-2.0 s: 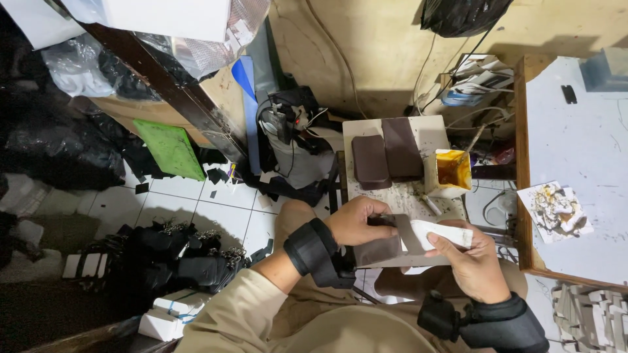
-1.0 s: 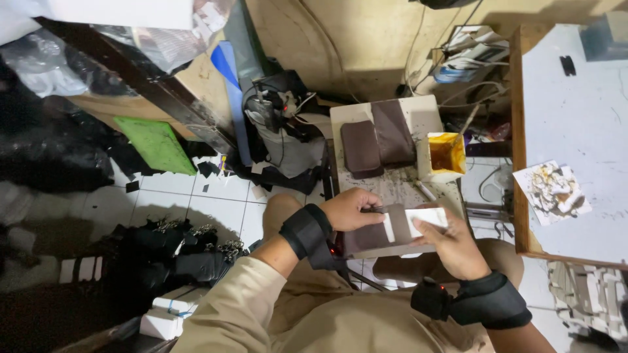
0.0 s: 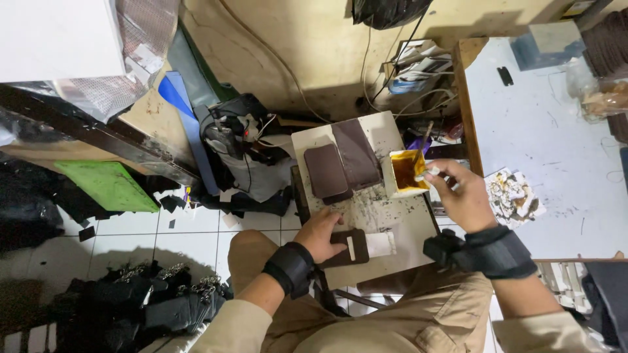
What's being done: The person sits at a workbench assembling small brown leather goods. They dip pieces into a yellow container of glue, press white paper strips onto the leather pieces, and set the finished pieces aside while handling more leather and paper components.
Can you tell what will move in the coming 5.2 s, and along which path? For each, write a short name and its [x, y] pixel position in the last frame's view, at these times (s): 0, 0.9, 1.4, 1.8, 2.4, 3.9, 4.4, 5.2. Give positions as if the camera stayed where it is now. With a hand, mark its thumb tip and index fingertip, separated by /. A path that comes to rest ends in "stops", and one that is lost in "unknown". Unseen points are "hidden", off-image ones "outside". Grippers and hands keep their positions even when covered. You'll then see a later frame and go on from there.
small white glue applicator: [427, 174] [415, 168] [389, 208] [369, 215] [362, 226] [365, 242] [359, 224] [364, 231]
left hand: [347, 247]/[341, 224] [346, 266]/[341, 225] [342, 261]/[341, 221] [346, 258]/[342, 228] [346, 260]/[343, 228] [345, 248]/[342, 226] stops
right hand: [422, 177]/[423, 168] [415, 165]/[412, 158] [396, 210]/[388, 198] [364, 220]/[360, 211] [364, 228]/[359, 219] [370, 245]/[365, 237] [366, 227]/[361, 220] [369, 233]/[366, 226]

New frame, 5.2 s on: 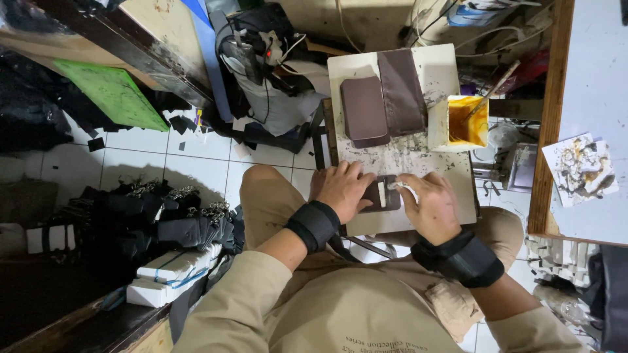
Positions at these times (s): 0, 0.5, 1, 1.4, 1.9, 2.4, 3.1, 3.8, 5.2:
brown leather pouch piece: [378, 194] [377, 193] [377, 192] [376, 192] [376, 191] [375, 191] [377, 198] [368, 205] [379, 204]
white paper strip: [383, 194] [383, 194] [383, 194] [383, 194] [383, 194] [383, 194] [433, 203] [399, 162] [384, 156]
small white glue applicator: [394, 186] [393, 198] [391, 187] [394, 205] [394, 202] [394, 194] [470, 156] [458, 121] [407, 182]
left hand: [372, 202]/[370, 180] [370, 201]/[370, 179] [370, 201]/[371, 178] [371, 202]/[370, 177] [372, 201]/[366, 172] [371, 200]/[365, 172] [376, 201]/[372, 183] [375, 194]/[360, 181] [357, 195]/[366, 165]
right hand: [401, 190]/[398, 182] [397, 201]/[393, 195] [398, 192]/[393, 185] [399, 208]/[393, 200] [401, 204]/[395, 198] [400, 199]/[394, 192] [483, 159]/[483, 152] [458, 125]/[459, 115] [414, 188]/[413, 178]

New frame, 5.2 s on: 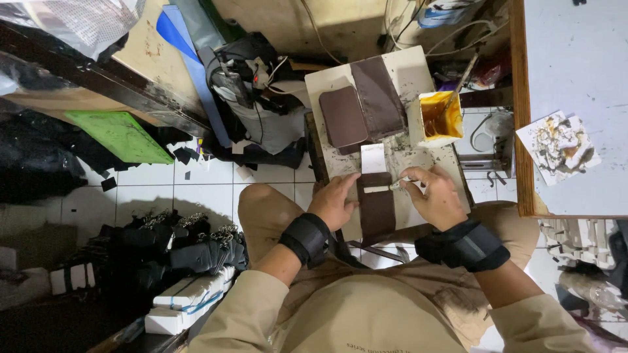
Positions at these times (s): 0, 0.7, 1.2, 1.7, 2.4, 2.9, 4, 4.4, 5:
small white glue applicator: [400, 182] [400, 209] [385, 198] [386, 183] [365, 188] [367, 208] [432, 171] [426, 174] [426, 174]
left hand: [353, 201]/[358, 170] [353, 198]/[357, 172] [351, 187]/[359, 170] [350, 184]/[361, 172] [348, 186]/[361, 169] [349, 184]/[361, 169] [369, 249]/[381, 233] [374, 232]/[374, 230] [364, 201]/[358, 205]
right hand: [408, 188]/[405, 177] [404, 213]/[397, 205] [393, 202]/[389, 192] [400, 189]/[394, 178] [371, 191]/[365, 181] [371, 213]/[367, 204] [428, 179]/[433, 169] [405, 205]/[401, 195] [387, 205]/[394, 181]

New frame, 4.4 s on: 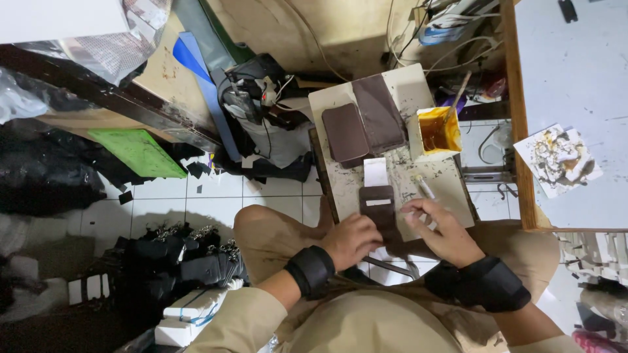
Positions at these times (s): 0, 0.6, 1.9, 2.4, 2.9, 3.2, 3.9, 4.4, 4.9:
left hand: [377, 245]/[377, 242] [365, 214]/[360, 217] [364, 203]/[356, 206] [365, 205]/[356, 206] [364, 204]/[356, 208] [359, 204]/[347, 205] [378, 237]/[379, 209] [384, 270]/[406, 231] [384, 268]/[410, 229]
right hand: [406, 218]/[402, 207] [388, 218]/[395, 193] [391, 204]/[404, 179] [390, 202]/[404, 177] [388, 202]/[400, 178] [391, 202]/[405, 179] [403, 195]/[406, 170] [400, 196]/[398, 170] [400, 195]/[399, 169]

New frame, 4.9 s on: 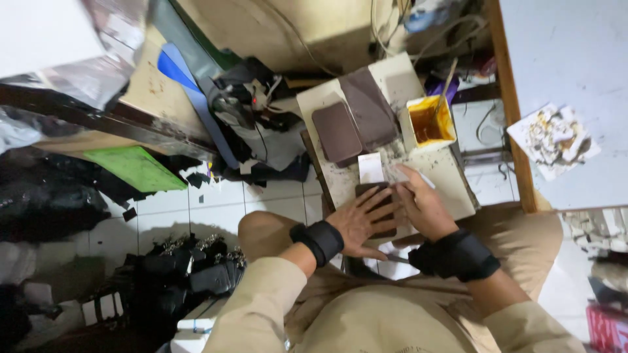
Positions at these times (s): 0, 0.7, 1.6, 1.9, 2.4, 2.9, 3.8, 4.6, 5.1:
brown leather pouch piece: [375, 206] [372, 203] [379, 212] [375, 204] [372, 198] [372, 198] [370, 194] [373, 196] [387, 214]
white paper strip: [370, 169] [393, 167] [421, 175] [415, 173] [408, 180] stops
left hand: [386, 266]/[409, 225] [377, 200]/[367, 173] [376, 208]/[362, 198] [374, 205]/[374, 184] [392, 237]/[375, 184] [380, 241]/[358, 184] [360, 200]/[359, 164] [377, 209]/[357, 165] [392, 200]/[386, 197]
right hand: [396, 191]/[393, 165] [393, 183]/[414, 161] [429, 163]/[424, 168] [428, 174]/[433, 157] [382, 208]/[387, 174] [378, 215]/[384, 177] [412, 194]/[416, 167] [409, 204]/[416, 156] [404, 210]/[411, 162]

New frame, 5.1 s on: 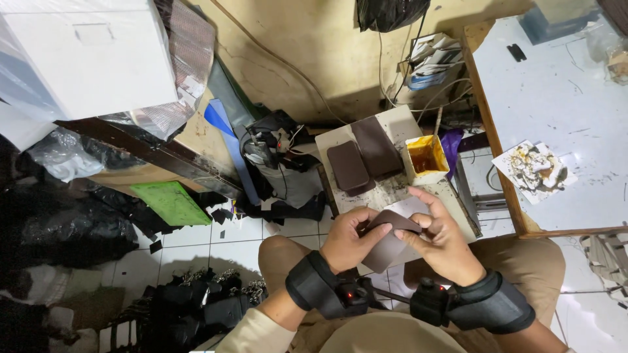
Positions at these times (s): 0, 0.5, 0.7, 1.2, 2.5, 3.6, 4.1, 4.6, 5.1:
brown leather pouch piece: [389, 239] [402, 235] [406, 228] [512, 212] hidden hidden hidden hidden hidden
white paper strip: [404, 207] [404, 207] [404, 207] [404, 207] [404, 207] [395, 222] [386, 207] [388, 208] [375, 217]
brown leather pouch piece: [348, 165] [348, 165] [348, 165] [348, 165] [349, 168] [349, 204] [360, 232] [366, 238] [362, 241]
left hand: [391, 225]/[387, 223] [392, 213]/[394, 221] [401, 218]/[396, 224] [417, 231]/[393, 180] [352, 195]/[345, 171] [349, 186]/[351, 180] [367, 223]/[359, 207] [376, 241]/[369, 233] [376, 238]/[373, 217]
right hand: [404, 237]/[408, 194] [407, 233]/[422, 190] [407, 236]/[424, 191] [520, 226]/[567, 189] [494, 204]/[487, 190] [405, 231]/[393, 223] [397, 209]/[396, 197] [393, 211]/[394, 204] [387, 225]/[389, 215]

